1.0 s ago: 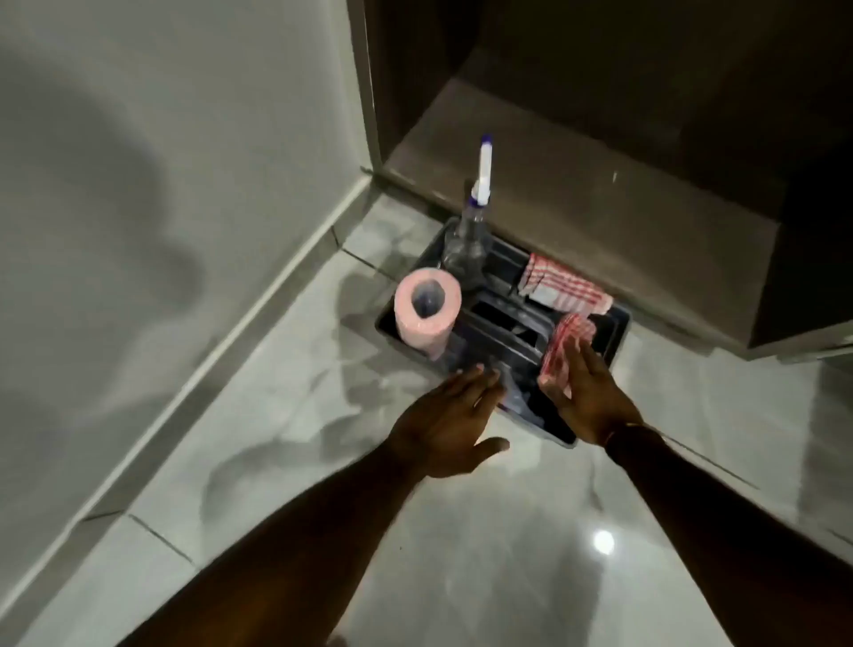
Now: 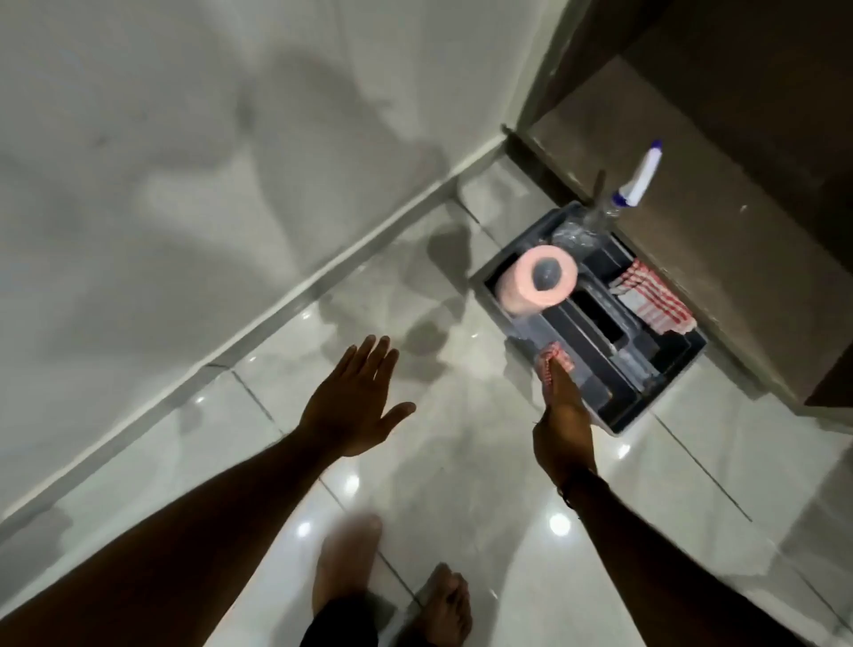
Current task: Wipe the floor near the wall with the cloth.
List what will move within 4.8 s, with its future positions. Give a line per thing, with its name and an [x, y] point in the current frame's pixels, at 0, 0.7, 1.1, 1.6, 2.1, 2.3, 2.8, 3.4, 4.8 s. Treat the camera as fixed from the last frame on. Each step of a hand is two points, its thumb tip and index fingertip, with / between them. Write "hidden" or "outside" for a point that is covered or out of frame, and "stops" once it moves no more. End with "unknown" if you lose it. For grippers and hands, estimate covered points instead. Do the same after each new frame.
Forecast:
red and white checked cloth: [554, 362] [416, 272] [433, 220] [308, 317] [406, 244] [445, 213] [295, 324] [313, 312] [272, 345]
left hand: [412, 402]/[391, 348] [342, 416]/[317, 380] [342, 415]/[317, 380] [340, 419]/[312, 383] [329, 426]/[309, 390] [328, 426]/[309, 389] [322, 452]/[301, 408] [318, 455]/[300, 413] [320, 463]/[295, 425]
right hand: [562, 424]/[554, 360] [411, 301]/[415, 268] [426, 245]/[434, 216] [319, 351]/[297, 325] [401, 275]/[403, 245] [425, 231]/[448, 207] [293, 355]/[281, 329] [309, 348]/[305, 320] [286, 381]/[261, 353]

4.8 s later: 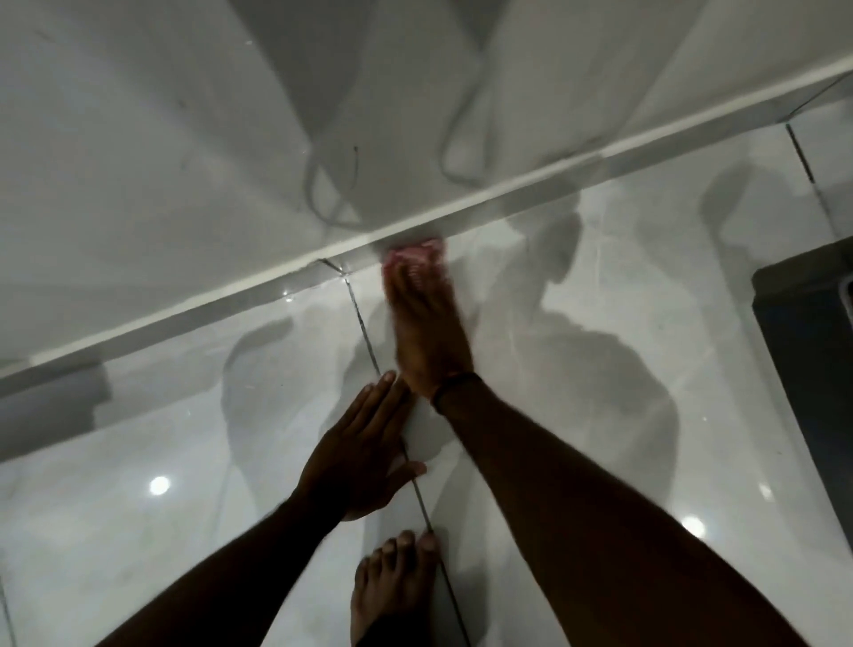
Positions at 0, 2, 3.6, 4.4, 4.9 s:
red and white checked cloth: [414, 263] [793, 135] [746, 147] [384, 290] outside
left hand: [425, 459]/[406, 388] [429, 424]/[416, 356] [426, 438]/[412, 367] [425, 444]/[411, 366] [746, 630]/[681, 449]
right hand: [416, 323]/[396, 269] [687, 183]/[732, 149] [688, 229]/[748, 145] [418, 335]/[380, 300] outside

